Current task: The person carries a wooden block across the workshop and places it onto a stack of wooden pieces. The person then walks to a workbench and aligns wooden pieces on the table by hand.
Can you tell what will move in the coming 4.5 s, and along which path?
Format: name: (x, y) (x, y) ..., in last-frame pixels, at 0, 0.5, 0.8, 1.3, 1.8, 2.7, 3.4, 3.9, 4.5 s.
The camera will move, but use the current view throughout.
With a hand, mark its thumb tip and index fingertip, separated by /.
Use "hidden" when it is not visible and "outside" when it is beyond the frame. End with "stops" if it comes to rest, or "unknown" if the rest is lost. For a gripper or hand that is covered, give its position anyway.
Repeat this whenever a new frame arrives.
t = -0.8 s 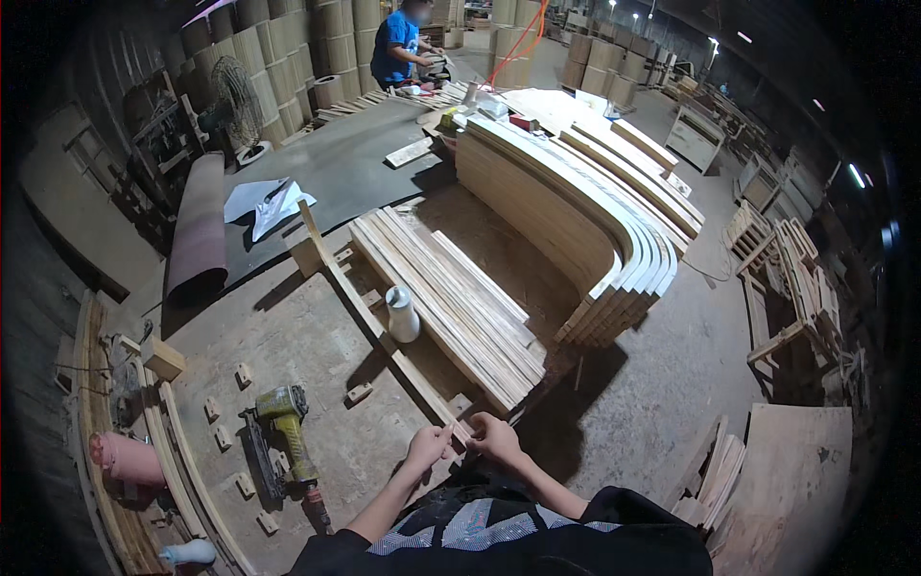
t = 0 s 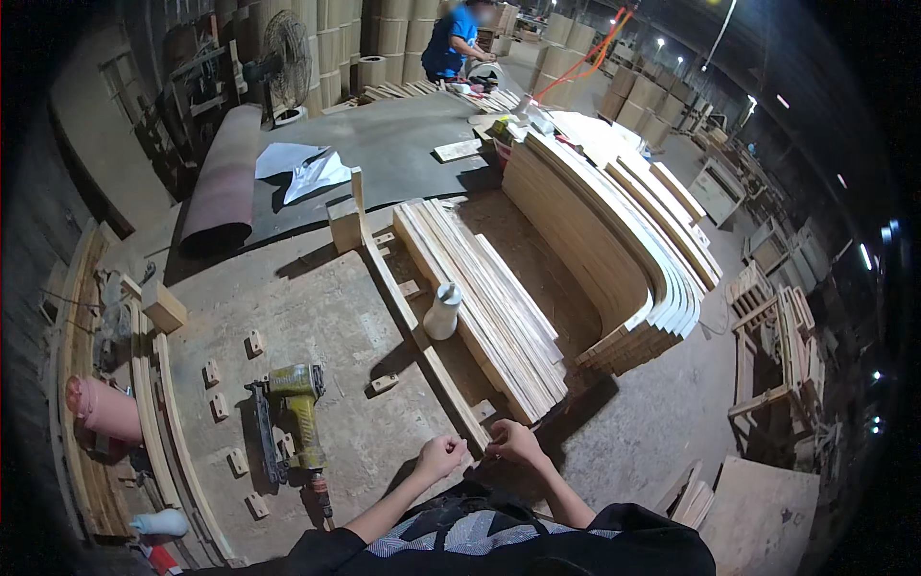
long curved wooden strip: (413, 327) (411, 325) (401, 318) (395, 313) (383, 310) (384, 312) (391, 318) (392, 309) (390, 308)
left hand: (465, 444)/(463, 451) (466, 442)/(458, 447) (475, 436)/(443, 412) (482, 446)/(457, 426) (462, 427)/(438, 413) (448, 421)/(432, 414) (471, 448)/(452, 438) (469, 422)/(440, 405) (490, 447)/(462, 428)
right hand: (490, 450)/(497, 429) (489, 449)/(495, 429) (483, 448)/(486, 430) (477, 448)/(478, 423) (468, 446)/(473, 423) stops

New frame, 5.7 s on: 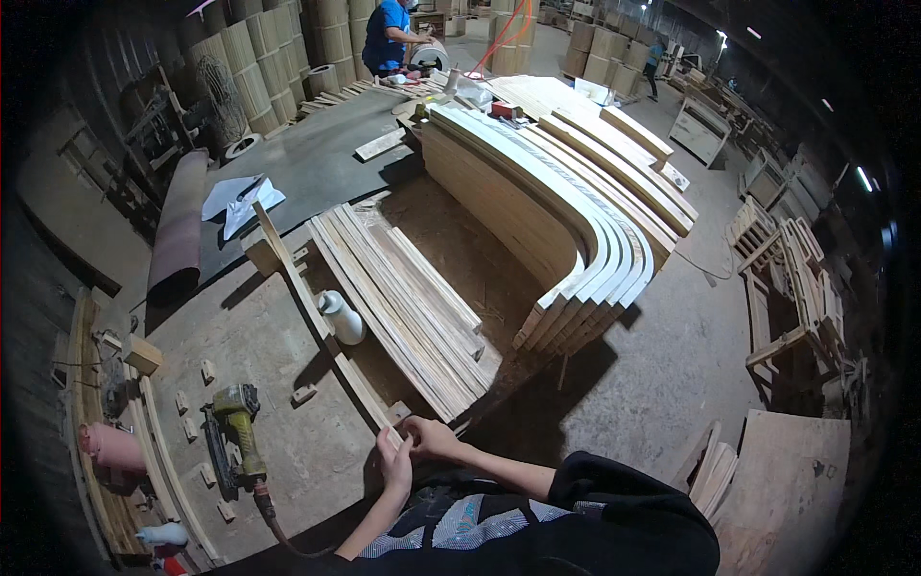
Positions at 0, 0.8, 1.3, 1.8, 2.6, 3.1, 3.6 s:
left hand: (408, 441)/(385, 428) (409, 434)/(395, 397) (430, 420)/(422, 407) (435, 436)/(428, 409) (446, 409)/(443, 399) (409, 380)/(409, 366) unknown
right hand: (408, 450)/(404, 427) (431, 421)/(432, 395) (460, 408)/(478, 372) (489, 370)/(493, 363) (716, 557)/(721, 563) unknown

